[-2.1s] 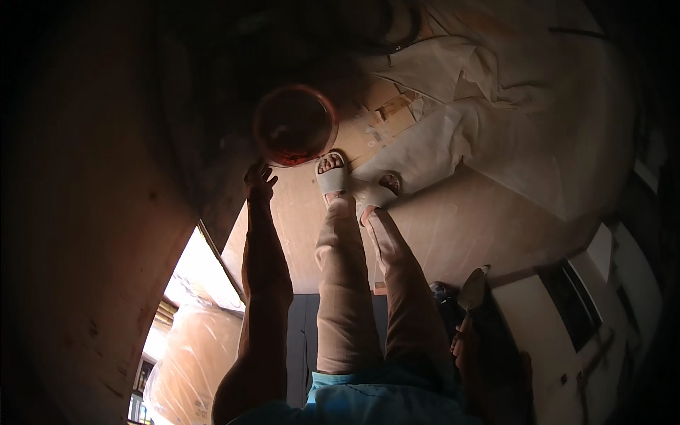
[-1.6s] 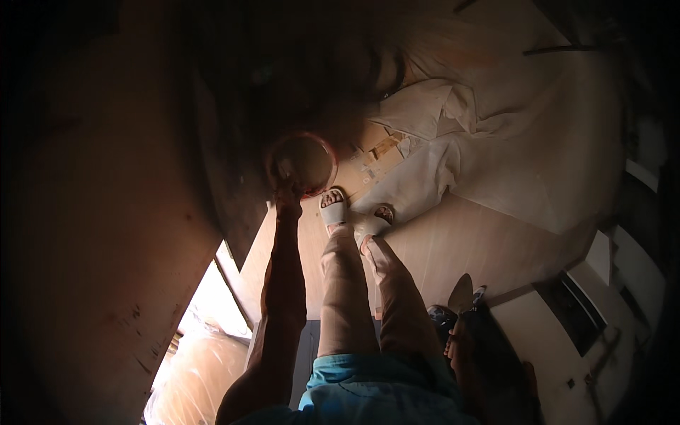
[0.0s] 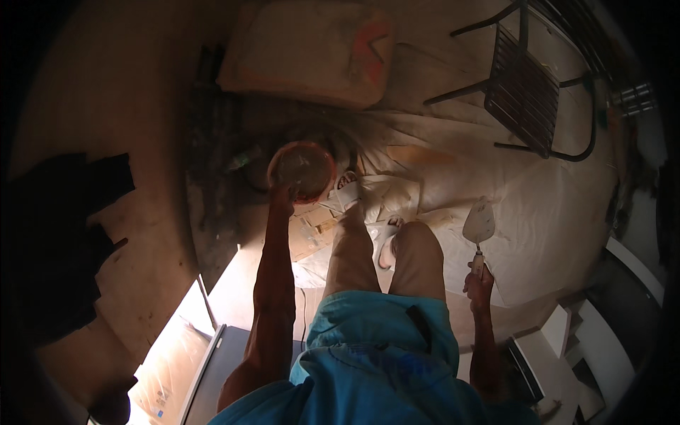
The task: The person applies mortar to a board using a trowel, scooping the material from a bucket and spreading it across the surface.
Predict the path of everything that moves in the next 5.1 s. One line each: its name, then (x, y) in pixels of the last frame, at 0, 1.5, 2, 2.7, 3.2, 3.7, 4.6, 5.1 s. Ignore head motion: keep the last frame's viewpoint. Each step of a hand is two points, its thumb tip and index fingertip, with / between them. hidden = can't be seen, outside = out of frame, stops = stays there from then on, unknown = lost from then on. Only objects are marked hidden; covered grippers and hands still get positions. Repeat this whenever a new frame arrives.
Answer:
red bucket: (302, 172) (321, 158) stops
trowel with wooden handle: (479, 234) (435, 89) (372, 46) (357, 42) (350, 42) (348, 55) (341, 39) (341, 38)
left hand: (296, 186)/(295, 182) (299, 188)/(292, 189) (333, 249)/(332, 247) (376, 252)/(378, 252) (374, 260)/(376, 260) (382, 262)/(384, 263) (380, 255)/(380, 256) (385, 250)/(386, 250)
right hand: (474, 273)/(471, 267) (460, 126)/(451, 119) (393, 68)/(388, 57) (372, 54)/(368, 48) (353, 57)/(355, 55) (365, 78)/(359, 70) (358, 55)/(356, 51) (365, 51)/(359, 47)

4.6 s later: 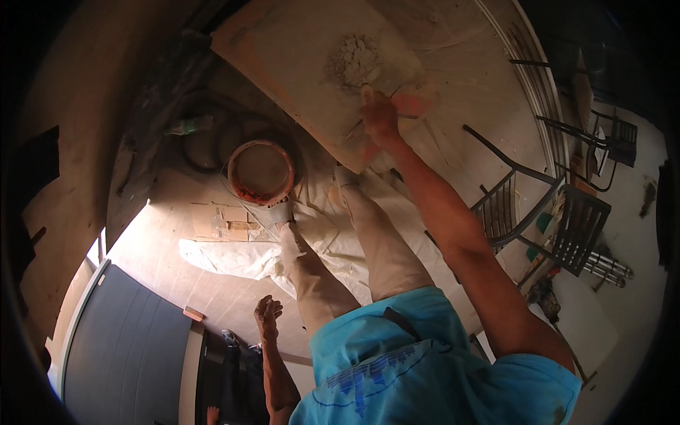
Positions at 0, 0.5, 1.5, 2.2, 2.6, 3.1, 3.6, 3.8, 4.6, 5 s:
trowel with wooden handle: (362, 74) (363, 78) (347, 121) (282, 176) (276, 173) (272, 172) (274, 169) (271, 166) (342, 152) (371, 134)
left hand: (272, 300)/(272, 296) (278, 299)/(278, 294) (280, 255)/(266, 249) (278, 275)/(269, 263) (280, 281)/(269, 267) (281, 275)/(270, 267) (282, 277)/(271, 267) (279, 280)/(270, 265) (282, 264)/(272, 259) (282, 259)/(272, 253)
right hand: (364, 104)/(366, 98) (374, 114)/(372, 98) (377, 166)/(367, 143) (316, 201)/(308, 181) (308, 194)/(299, 175) (306, 187)/(293, 171) (307, 182)/(292, 166) (305, 182)/(289, 165) (358, 204)/(356, 177) (398, 159)/(392, 142)

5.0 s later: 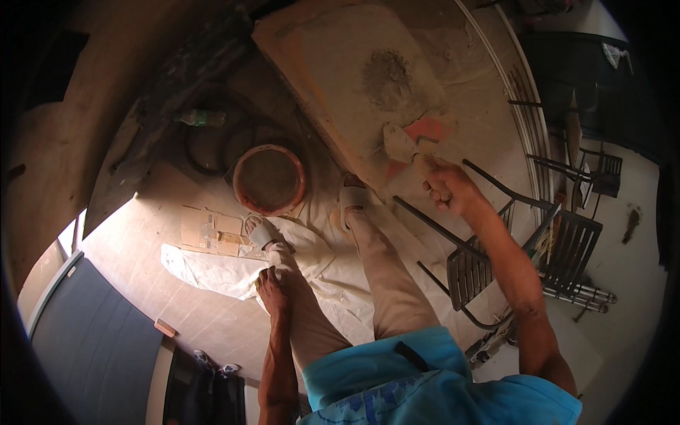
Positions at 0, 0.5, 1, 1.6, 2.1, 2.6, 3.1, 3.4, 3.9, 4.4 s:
trowel with wooden handle: (405, 149) (396, 133) (388, 126) (388, 113) (394, 105) (396, 110) (390, 125) (363, 156) (298, 184) (287, 184)
left hand: (285, 274)/(273, 267) (287, 272)/(274, 266) (286, 276)/(275, 268) (286, 278)/(276, 269) (286, 280)/(275, 269) (285, 281)/(276, 270) (287, 279)/(277, 271) (286, 285)/(277, 272) (291, 287)/(280, 278) (291, 291)/(279, 284)
right hand: (431, 174)/(422, 159) (413, 153)/(412, 148) (386, 155)/(387, 148) (383, 144)/(385, 140) (389, 140)/(390, 127) (400, 160)/(398, 141) (404, 180)/(398, 159) (391, 201)/(380, 175) (339, 213)/(326, 190) (322, 206)/(310, 186)

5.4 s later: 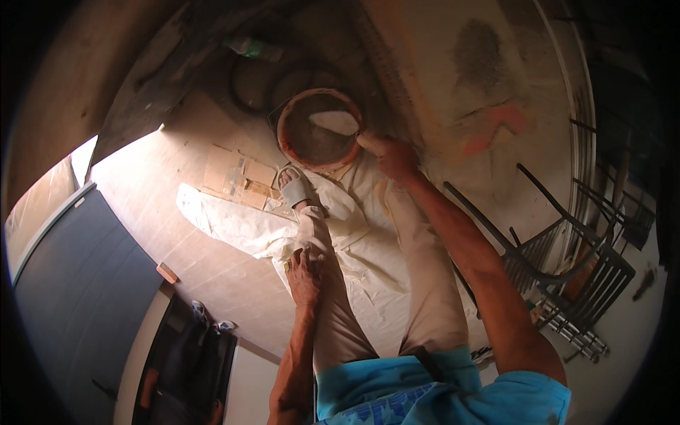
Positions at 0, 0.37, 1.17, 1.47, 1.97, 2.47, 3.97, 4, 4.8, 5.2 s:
trowel with wooden handle: (342, 125) (378, 137) (524, 64) (512, 67) (503, 74) (492, 71) (498, 74) (497, 73) (434, 110) (357, 136)
left hand: (321, 261)/(309, 248) (321, 257)/(310, 246) (322, 251)/(314, 241) (325, 250)/(315, 242) (324, 250)/(313, 238) (323, 243)/(312, 229) (321, 240)/(310, 231) (322, 240)/(310, 231) (321, 242)/(311, 231) (319, 255)/(311, 240)
right hand: (382, 159)/(368, 133) (411, 195)/(404, 163) (528, 110)/(537, 86) (522, 112)/(525, 85) (504, 111)/(515, 88) (483, 108)/(486, 92) (502, 130)/(499, 107) (503, 131)/(498, 108) (467, 171)/(455, 135) (403, 180)/(389, 148)

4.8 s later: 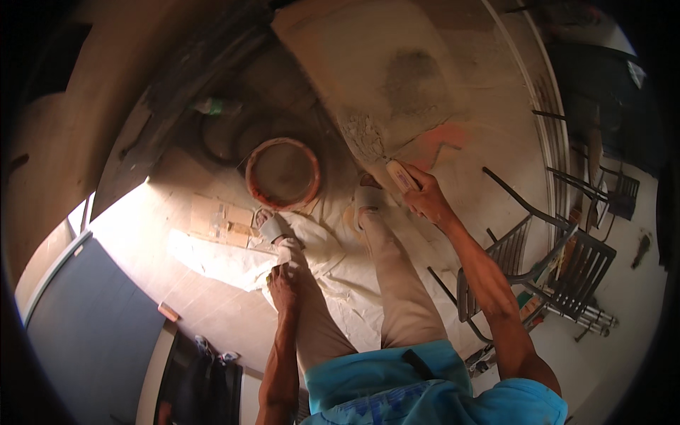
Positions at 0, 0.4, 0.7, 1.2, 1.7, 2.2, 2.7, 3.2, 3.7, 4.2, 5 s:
trowel with wooden handle: (372, 147) (313, 177) (304, 178) (298, 176) (293, 167) (301, 163) (419, 136) (470, 89) (460, 84) (440, 94) (468, 88)
right hand: (408, 197)/(396, 164) (357, 210)/(342, 184) (341, 202)/(327, 180) (336, 195)/(321, 176) (331, 182)/(313, 166) (337, 191)/(325, 172) (424, 201)/(428, 176) (486, 134)/(488, 107) (478, 121)/(472, 93) (454, 139)/(453, 118) (478, 136)/(480, 109)

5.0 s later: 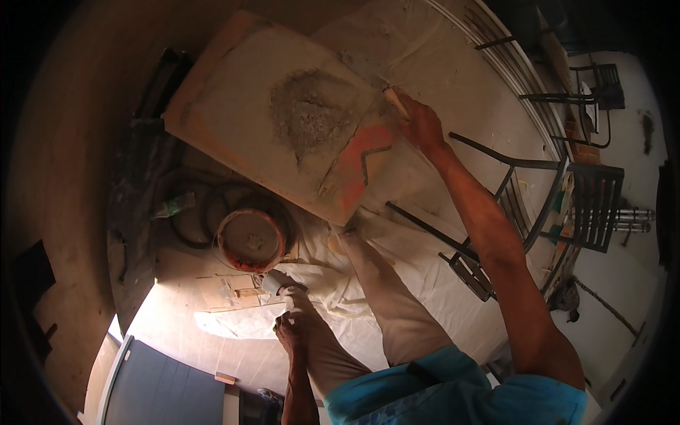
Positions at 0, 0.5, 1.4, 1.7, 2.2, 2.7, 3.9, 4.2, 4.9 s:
trowel with wooden handle: (373, 76) (365, 87) (377, 80) (368, 75) (366, 92) (371, 76) (353, 73) (349, 80) (358, 69)
left hand: (297, 317)/(289, 314) (299, 313)/(291, 309) (301, 326)/(294, 322) (302, 326)/(298, 324) (299, 323)/(297, 321) stops
right hand: (408, 121)/(397, 91) (396, 125)/(392, 96) (400, 120)/(401, 97) (395, 113)/(390, 90) (392, 130)/(390, 104) (401, 115)/(392, 90) (383, 110)/(374, 77) (384, 116)/(378, 85) (385, 100)/(381, 73)

